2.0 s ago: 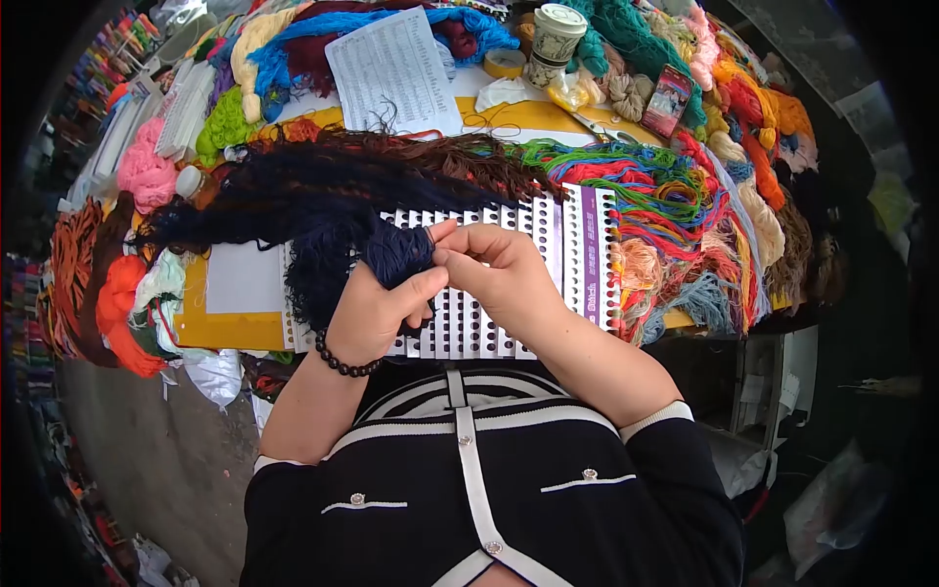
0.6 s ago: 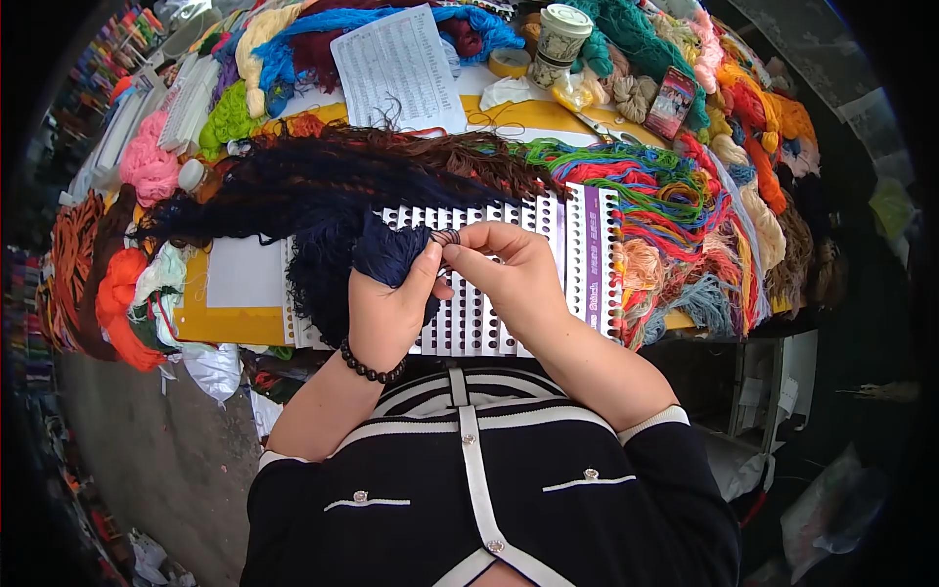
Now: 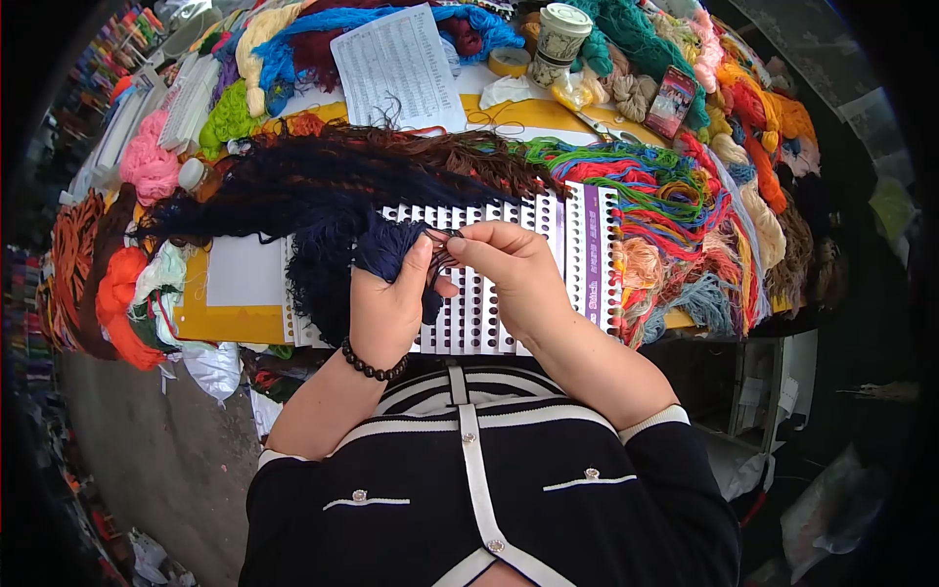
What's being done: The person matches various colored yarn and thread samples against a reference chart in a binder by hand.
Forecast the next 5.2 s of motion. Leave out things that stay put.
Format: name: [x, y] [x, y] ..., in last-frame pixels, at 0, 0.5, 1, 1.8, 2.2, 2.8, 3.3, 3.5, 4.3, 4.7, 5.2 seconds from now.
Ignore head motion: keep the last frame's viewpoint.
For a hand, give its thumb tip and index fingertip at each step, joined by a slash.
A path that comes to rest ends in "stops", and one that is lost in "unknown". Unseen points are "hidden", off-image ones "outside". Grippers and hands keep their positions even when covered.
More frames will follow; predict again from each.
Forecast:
navy thread bundle: [364, 258] [364, 258] [290, 267] [445, 194] [450, 183] [448, 212] [406, 203] [414, 223] [419, 238] [322, 264] [417, 192]
navy thread strand: [443, 238] [443, 239] [633, 267] [554, 192] [550, 196] [510, 177] hidden hidden hidden hidden hidden
navy thread strand: hidden hidden hidden hidden hidden hidden hidden hidden [474, 238] [617, 272] [585, 211]
left hand: [427, 240]/[444, 242] [419, 242]/[432, 245] [179, 246]/[184, 235] [547, 195]/[545, 191] [538, 186]/[536, 182] [455, 129]/[466, 132] [445, 215]/[466, 192] [461, 246]/[477, 205] [463, 255]/[486, 221] [240, 218]/[243, 179] [492, 176]/[508, 175]
right hand: [458, 247]/[453, 246] [461, 248]/[458, 243] [786, 225]/[779, 221] [559, 198]/[557, 214] [563, 196]/[559, 202] [560, 204]/[557, 202] [504, 221]/[498, 213] [471, 236]/[458, 237] [477, 251]/[471, 255] [763, 224]/[756, 223] [609, 212]/[608, 212]

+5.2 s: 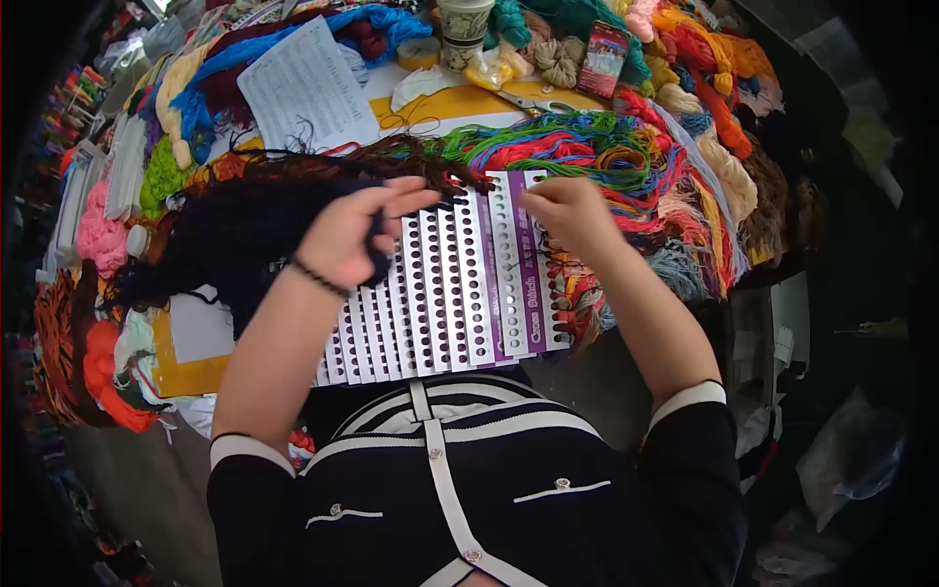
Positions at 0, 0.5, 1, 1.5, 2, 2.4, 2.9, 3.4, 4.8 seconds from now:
navy thread bundle: [315, 227] [389, 194] [396, 187] [368, 225] [247, 254] [104, 490] [217, 509] [224, 514] [206, 501]
navy thread strand: [506, 203] [500, 185] [505, 197] [444, 177] [298, 168] hidden hidden hidden hidden
white and purple perforated thread card: [518, 267] [523, 260] [522, 259] [517, 264] [499, 272] hidden hidden hidden hidden
left hand: [387, 192]/[409, 185] [495, 194]/[490, 181] [490, 171]/[491, 166] [349, 134]/[366, 130] [151, 186]/[164, 166] unknown
right hand: [532, 199]/[534, 198] [513, 188]/[510, 206] [519, 190]/[513, 189] [503, 197]/[501, 194] [495, 195]/[487, 190] [349, 282]/[339, 262] [247, 513]/[206, 498] [247, 508]/[220, 491] [218, 524]/[240, 522]

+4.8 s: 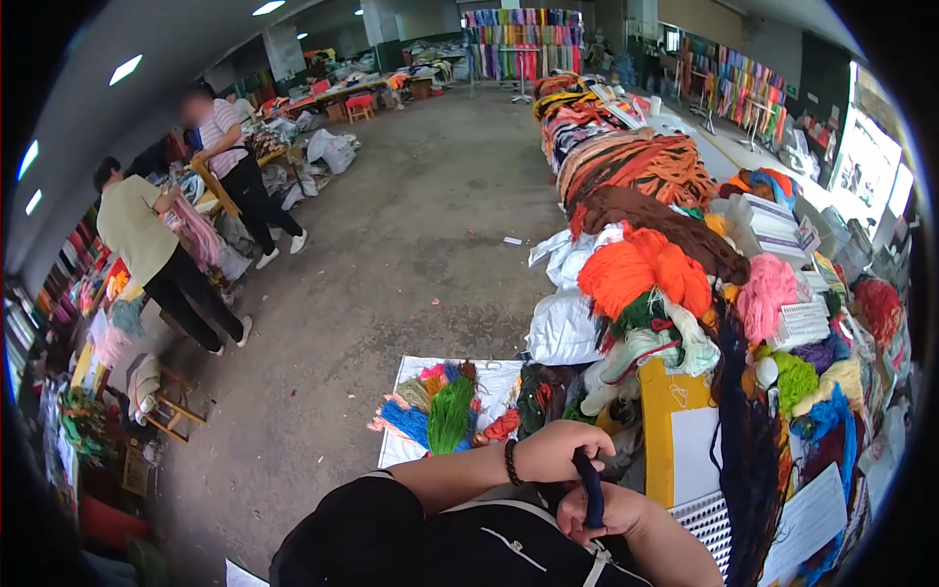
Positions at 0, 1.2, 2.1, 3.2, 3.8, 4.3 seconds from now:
navy thread bundle: [590, 487] [581, 497] [563, 495] [533, 498] [528, 504] [541, 510]
left hand: [595, 472]/[607, 454] [570, 483]/[583, 472] [566, 487]/[576, 470] [517, 501]/[528, 486] [507, 503]/[516, 496] [515, 522]/[542, 493]
right hand: [569, 502]/[560, 524] [593, 514]/[595, 509] [558, 520]/[562, 513] [547, 528]/[547, 512] [543, 537]/[543, 522] [547, 532]/[556, 523]

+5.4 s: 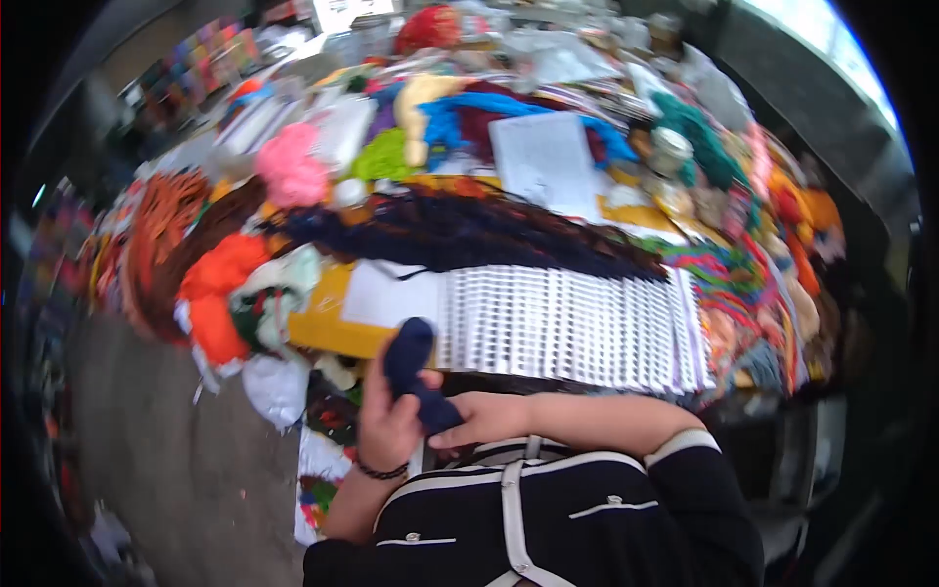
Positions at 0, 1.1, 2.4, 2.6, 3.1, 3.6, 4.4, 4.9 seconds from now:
navy thread bundle: [415, 376] [781, 456] hidden hidden hidden hidden hidden hidden
left hand: [412, 397]/[396, 345] [444, 348]/[450, 340] [441, 332]/[447, 324] [445, 326]/[451, 319] [445, 297]/[451, 289] [460, 274]/[462, 259] [428, 305]/[427, 284] [431, 304]/[429, 280]
right hand: [436, 447]/[435, 442] [840, 425]/[834, 435] [798, 425]/[794, 438] [795, 380]/[795, 393] [721, 278]/[717, 270] [668, 307]/[684, 271] [659, 257]/[663, 240] [514, 228]/[517, 215]

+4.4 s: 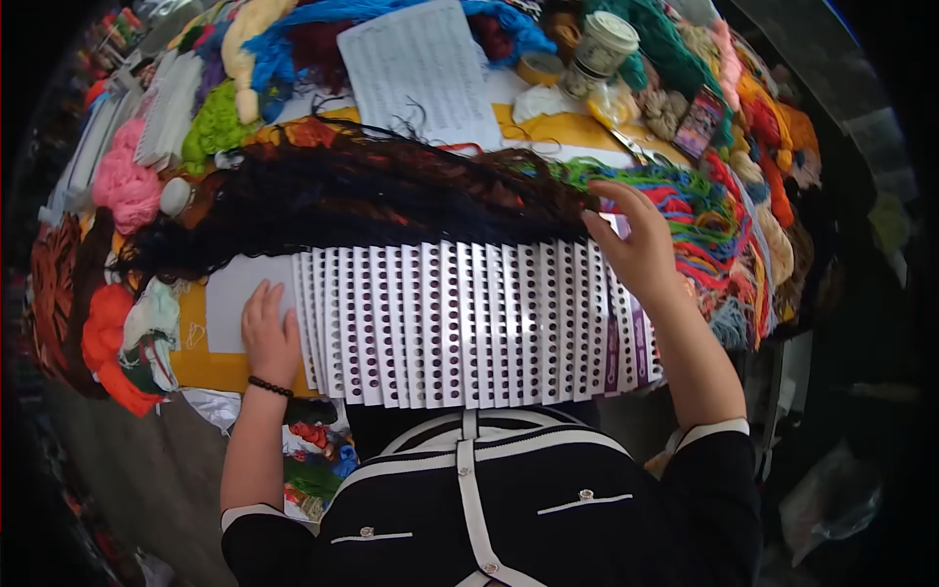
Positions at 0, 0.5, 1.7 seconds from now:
right hand: [591, 218]/[599, 190] [369, 185]/[376, 160] [644, 214]/[641, 203]

